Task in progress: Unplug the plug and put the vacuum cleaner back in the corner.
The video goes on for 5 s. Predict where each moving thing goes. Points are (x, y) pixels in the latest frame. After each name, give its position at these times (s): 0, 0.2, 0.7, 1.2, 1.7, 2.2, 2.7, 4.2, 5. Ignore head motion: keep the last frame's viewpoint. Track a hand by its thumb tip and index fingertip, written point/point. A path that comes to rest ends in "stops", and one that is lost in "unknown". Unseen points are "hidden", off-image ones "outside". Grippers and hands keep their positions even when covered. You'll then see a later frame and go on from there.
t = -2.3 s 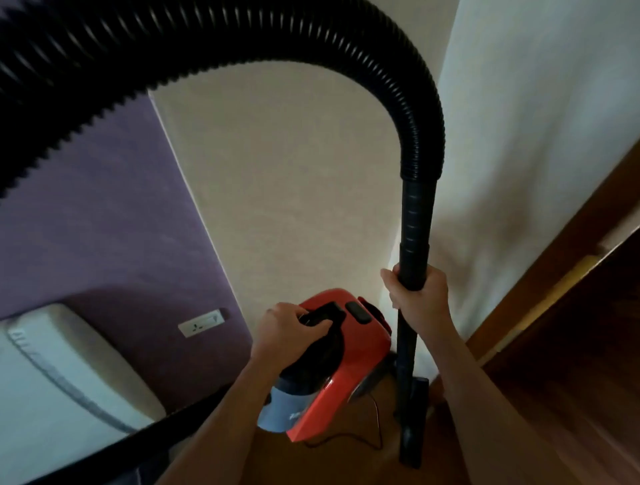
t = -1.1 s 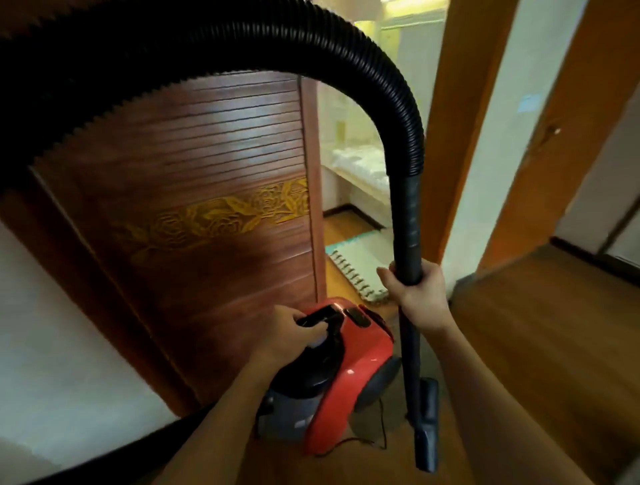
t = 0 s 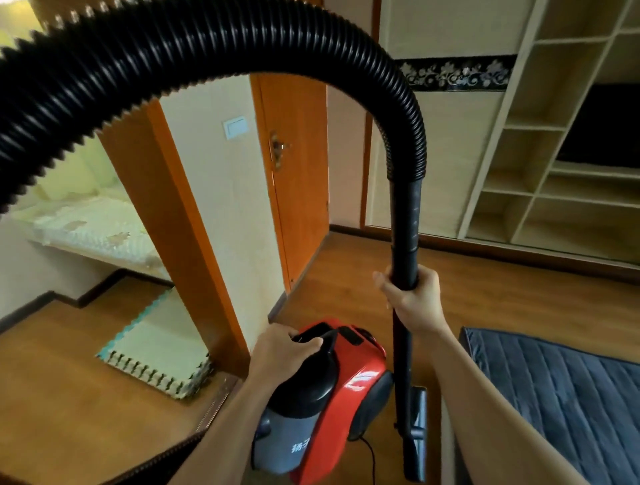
red canister vacuum cleaner: (322, 398) (316, 329) (345, 250) (403, 207) (435, 180) (460, 155) (506, 156) outside outside
black vacuum wand with hose and floor nozzle: (404, 280) (386, 235) (408, 184) (457, 156) (482, 145) (505, 133) (559, 132) outside outside
black power cord with plug: (372, 458) (345, 375) (394, 284) (422, 233) (439, 194) (457, 167) (489, 165) outside outside
left hand: (319, 337)/(299, 359) (321, 287)/(302, 301) (352, 225)/(338, 230) (406, 191)/(396, 192) (438, 165)/(429, 171) (465, 148)/(452, 146) (517, 147)/(503, 147) outside outside
right hand: (376, 278)/(386, 286) (363, 235)/(371, 241) (391, 184)/(395, 186) (442, 158)/(447, 160) (469, 147)/(473, 150) (494, 134)/(497, 138) (551, 131)/(549, 133) outside outside

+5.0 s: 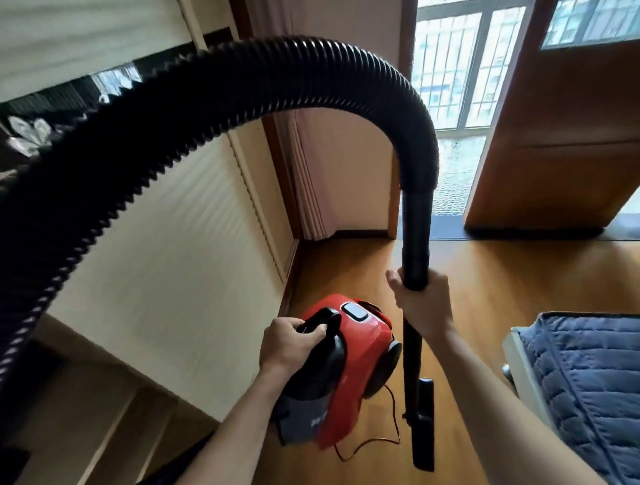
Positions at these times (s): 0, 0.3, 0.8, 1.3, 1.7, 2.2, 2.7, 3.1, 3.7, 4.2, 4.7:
red canister vacuum cleaner: (335, 370) (354, 299) (359, 212) (356, 168) (361, 157) (362, 177) (359, 225) (358, 244) stops
black vacuum wand with hose and floor nozzle: (415, 282) (422, 232) (402, 162) (400, 136) (399, 126) (393, 144) (387, 182) (387, 199) (379, 205) stops
black power cord with plug: (382, 440) (390, 342) (368, 241) (369, 196) (369, 171) (372, 184) (368, 236) (370, 256) stops
left hand: (325, 327)/(311, 346) (346, 265)/(337, 280) (356, 195)/(350, 203) (353, 158)/(345, 162) (358, 150)/(351, 152) (360, 170)/(356, 174) (359, 221)/(356, 221) (359, 237)/(355, 238) (358, 239)/(358, 238) (351, 240)/(350, 231) (359, 240)/(359, 242)
right hand: (388, 275)/(399, 291) (401, 226)/(410, 238) (387, 154)/(396, 171) (387, 135)/(393, 141) (388, 126)/(392, 129) (384, 146)/(388, 149) (379, 181)/(382, 185) (378, 190)/(382, 191) (368, 197)/(374, 198) stops

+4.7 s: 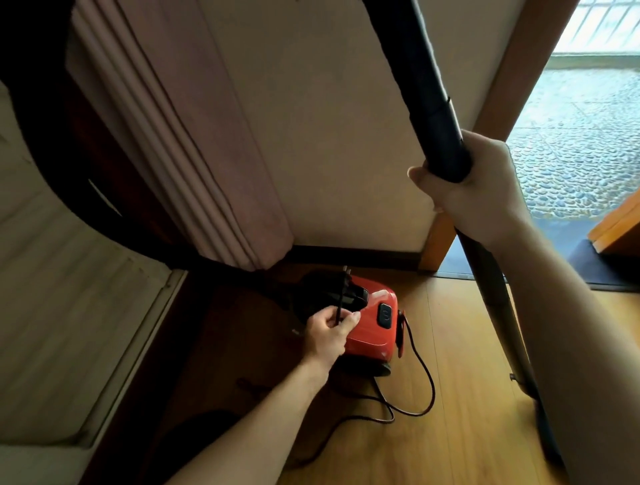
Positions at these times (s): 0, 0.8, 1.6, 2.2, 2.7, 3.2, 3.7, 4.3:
red canister vacuum cleaner: (352, 320) (354, 320) (337, 336) (317, 384) (320, 363) (320, 358) (322, 350) (323, 351)
black vacuum wand with hose and floor nozzle: (464, 215) (437, 214) (435, 190) (400, 149) (399, 128) (400, 131) (385, 84) (381, 139)
black power cord with plug: (385, 410) (391, 420) (356, 411) (328, 478) (338, 448) (335, 461) (326, 376) (318, 298)
left hand: (355, 316)/(351, 323) (356, 264)/(329, 278) (358, 299)/(332, 287) (355, 352)/(330, 325) (348, 330)/(335, 314) (339, 321)/(327, 307) (341, 319)/(329, 307) (334, 303)/(330, 302)
right hand: (414, 169)/(439, 172) (392, 193)/(407, 175) (388, 172)/(413, 156) (352, 8)/outside (371, 43)/(391, 22) (378, 55)/(384, 14) (377, 28)/outside (354, 159)/(360, 182)

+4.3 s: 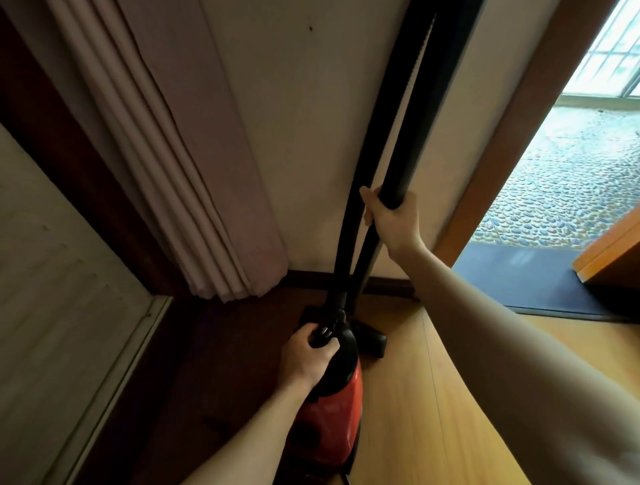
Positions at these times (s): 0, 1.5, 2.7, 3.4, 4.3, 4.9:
red canister vacuum cleaner: (326, 395) (326, 401) (323, 408) (319, 401) stops
black vacuum wand with hose and floor nozzle: (398, 175) (369, 215) (362, 220) (328, 334) stops
black power cord with plug: (320, 335) (228, 437) (226, 443) outside outside outside
left hand: (339, 341)/(333, 339) (332, 341)/(326, 328) (332, 342)/(307, 326) (308, 400)/(286, 350) (268, 428)/(259, 428) (270, 466)/(270, 420)
right hand: (365, 192)/(370, 215) (341, 232)/(347, 251) (335, 265)/(355, 247) (348, 350)/(361, 318) (317, 391)/(330, 378) outside

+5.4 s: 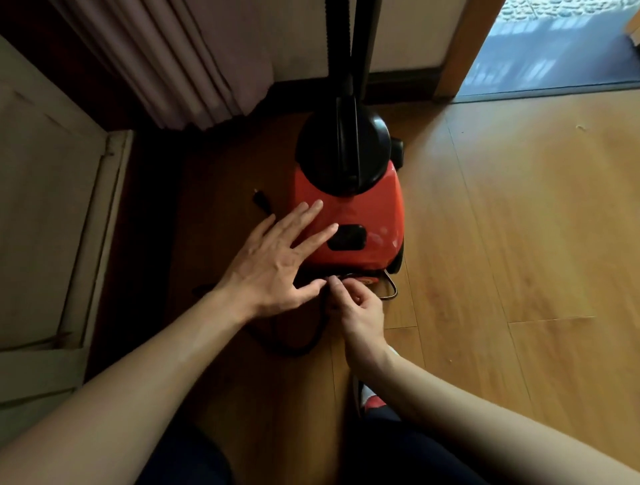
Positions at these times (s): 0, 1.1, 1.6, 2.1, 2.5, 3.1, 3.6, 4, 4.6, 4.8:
black power cord with plug: (315, 338) (337, 378) (338, 390) (334, 385) (320, 381) (314, 385) (324, 390) (354, 382) (350, 382) (338, 382)
left hand: (327, 283)/(335, 221) (310, 293)/(329, 223) (333, 227)/(343, 162) (346, 249)/(379, 149) (346, 248)/(376, 149) (312, 244)/(380, 158) (314, 243)/(370, 171) (315, 244)/(372, 169) (316, 246)/(378, 165) (314, 246)/(377, 165)
right hand: (332, 281)/(323, 291) (373, 296)/(373, 300) (405, 272)/(394, 281) (397, 272)/(373, 285) (315, 287)/(320, 309) (308, 284)/(309, 304) (370, 289)/(388, 301) (417, 292)/(444, 304) (407, 259)/(387, 271) (371, 277)/(354, 293)

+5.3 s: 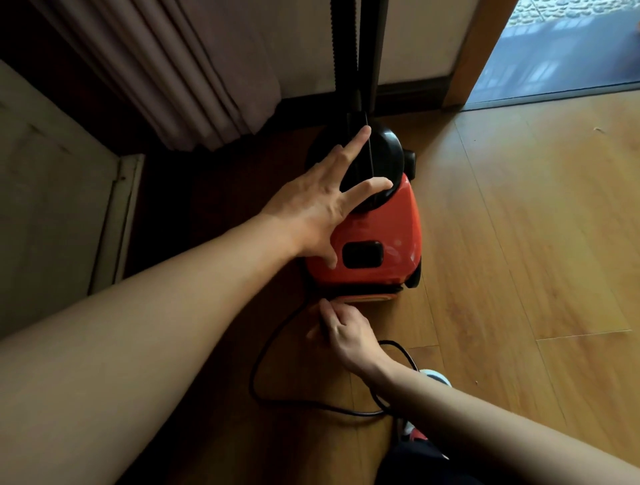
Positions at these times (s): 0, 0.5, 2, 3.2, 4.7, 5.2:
black power cord with plug: (315, 405) (323, 407) (316, 450) (344, 412) (397, 334) (322, 365)
right hand: (323, 299)/(312, 321) (361, 306)/(367, 324) (323, 299)/(315, 325) (367, 289)/(342, 297) (460, 284)/(451, 301) (335, 291)/(322, 311)

